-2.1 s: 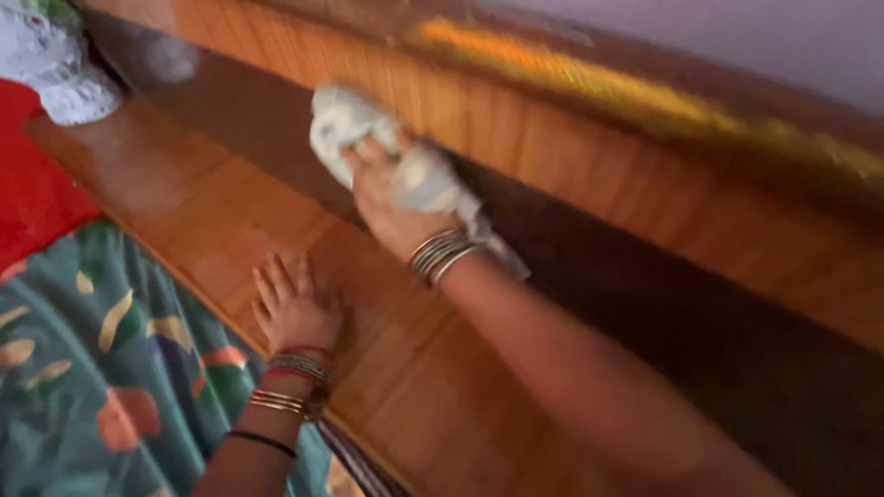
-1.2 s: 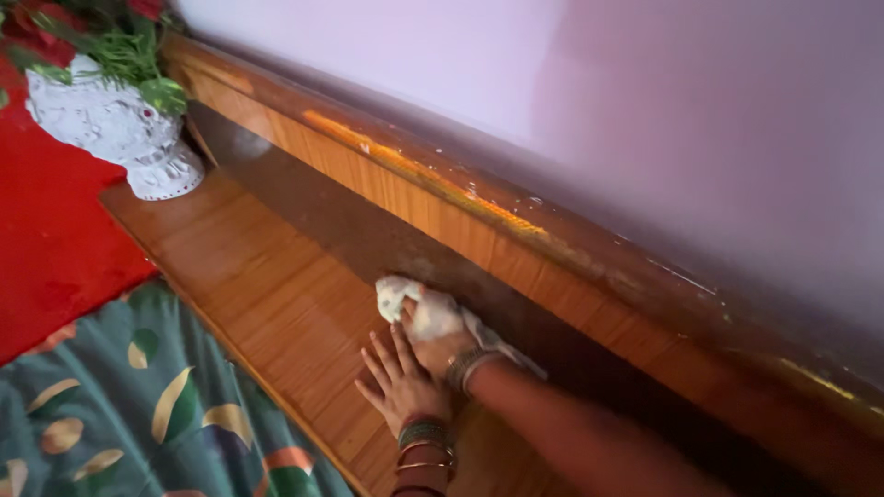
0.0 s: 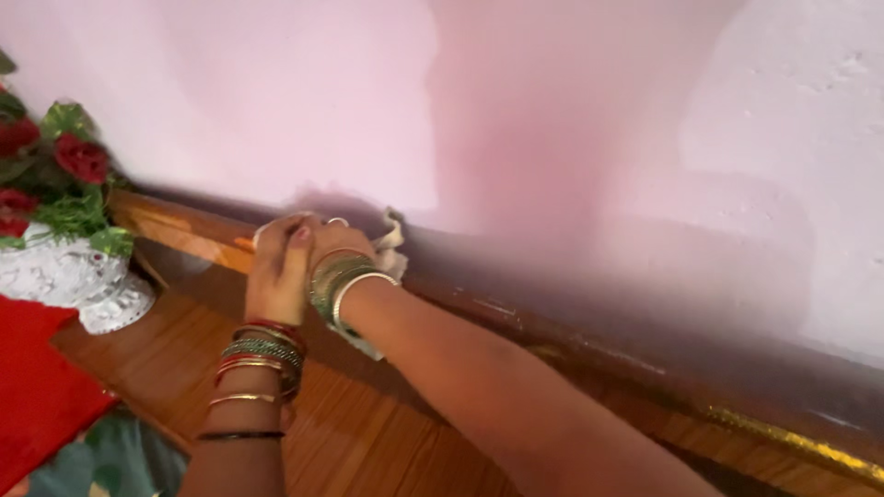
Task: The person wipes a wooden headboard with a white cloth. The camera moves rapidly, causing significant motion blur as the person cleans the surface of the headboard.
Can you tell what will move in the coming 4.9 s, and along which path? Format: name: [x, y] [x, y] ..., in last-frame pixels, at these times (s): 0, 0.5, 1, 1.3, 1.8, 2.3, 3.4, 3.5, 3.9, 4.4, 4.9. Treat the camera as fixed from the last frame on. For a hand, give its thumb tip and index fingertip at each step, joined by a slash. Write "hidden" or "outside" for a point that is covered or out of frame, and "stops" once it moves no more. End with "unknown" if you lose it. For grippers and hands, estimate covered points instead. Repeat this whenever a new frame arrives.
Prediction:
white cleaning cloth: [370, 248] [332, 234] [329, 232] [344, 248] [439, 225] [586, 254] [587, 326] [508, 314] [442, 361] [608, 438] [754, 424]
left hand: [302, 230]/[302, 216] [264, 227]/[262, 219] [308, 250]/[304, 236] [329, 271]/[322, 245] [471, 262]/[456, 225] [643, 304]/[615, 274] [636, 382]/[573, 324] [546, 351]/[488, 311] [436, 368]/[416, 344] [600, 450]/[568, 427] outside/[743, 425]
right hand: [309, 271]/[319, 236] [278, 265]/[276, 231] [303, 274]/[307, 242] [320, 282]/[327, 249] [435, 251]/[442, 214] [565, 268]/[569, 233] [591, 360]/[568, 308] [525, 342]/[511, 296] [515, 361]/[503, 328] [628, 464]/[607, 430] outside/[718, 444]

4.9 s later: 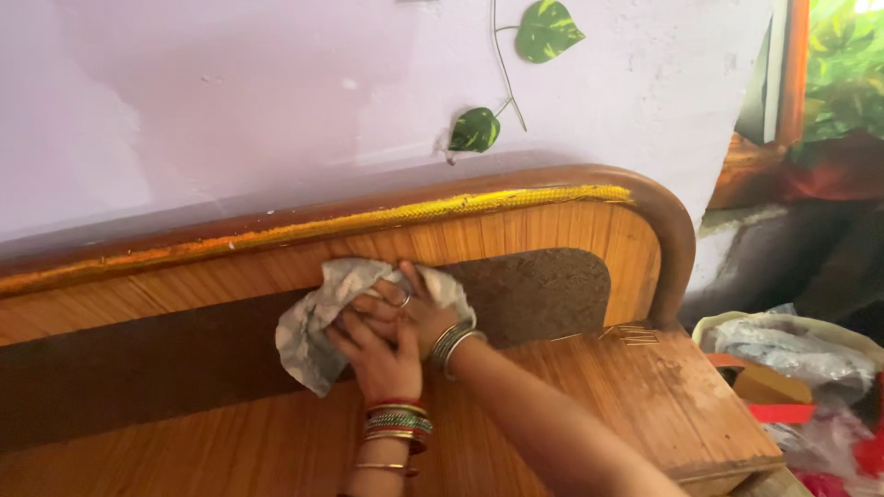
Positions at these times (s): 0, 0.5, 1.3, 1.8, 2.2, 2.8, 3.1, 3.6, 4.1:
white cleaning cloth: [352, 297] [362, 274] [379, 296] [497, 247] [542, 233] [571, 399] [586, 387] [545, 381] [502, 387]
left hand: [409, 314]/[342, 302] [410, 306]/[341, 280] [398, 329]/[340, 302] [529, 307]/[516, 247] [562, 294]/[569, 233] [601, 395]/[559, 365] [601, 389]/[550, 359] [539, 380]/[491, 368] [479, 394]/[441, 356]
right hand: [381, 345]/[351, 323] [381, 326]/[359, 301] [390, 325]/[363, 309] [483, 273]/[506, 237] [500, 235]/[535, 204] [553, 399]/[557, 370] [550, 396]/[545, 361] [490, 394]/[482, 366] [452, 422]/[446, 361]

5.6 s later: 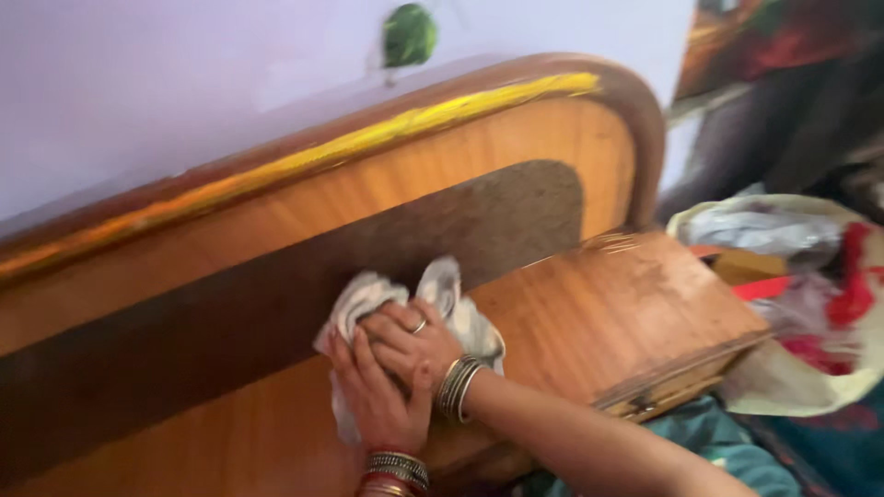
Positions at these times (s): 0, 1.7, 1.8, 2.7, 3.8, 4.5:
white cleaning cloth: [407, 315] [194, 381] [213, 377] [108, 480] outside outside
left hand: [423, 360]/[356, 326] [217, 465]/[166, 474] [207, 475]/[160, 483] outside outside outside
right hand: [383, 351]/[370, 333] [192, 378]/[174, 377] [191, 421]/[195, 415] outside outside outside

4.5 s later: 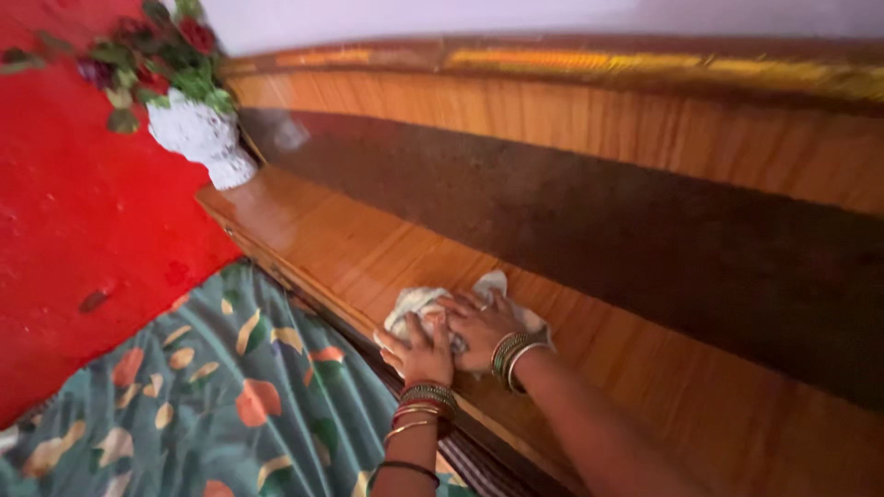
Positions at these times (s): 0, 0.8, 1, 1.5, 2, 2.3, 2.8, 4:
white cleaning cloth: [445, 315] [470, 383] [421, 369] [369, 347] [357, 346] [343, 340] [317, 318] [331, 334]
left hand: [442, 317]/[409, 313] [422, 416]/[457, 389] [386, 401]/[402, 385] [370, 355]/[354, 360] [358, 338]/[360, 330] [352, 318]/[352, 311] [333, 315]/[329, 303] [342, 323]/[349, 317]
right hand: [453, 361]/[434, 314] [461, 442]/[439, 414] [425, 424]/[400, 393] [381, 360]/[368, 330] [350, 360]/[349, 313] [354, 351]/[359, 323] [357, 338]/[348, 303] [339, 332]/[337, 297]

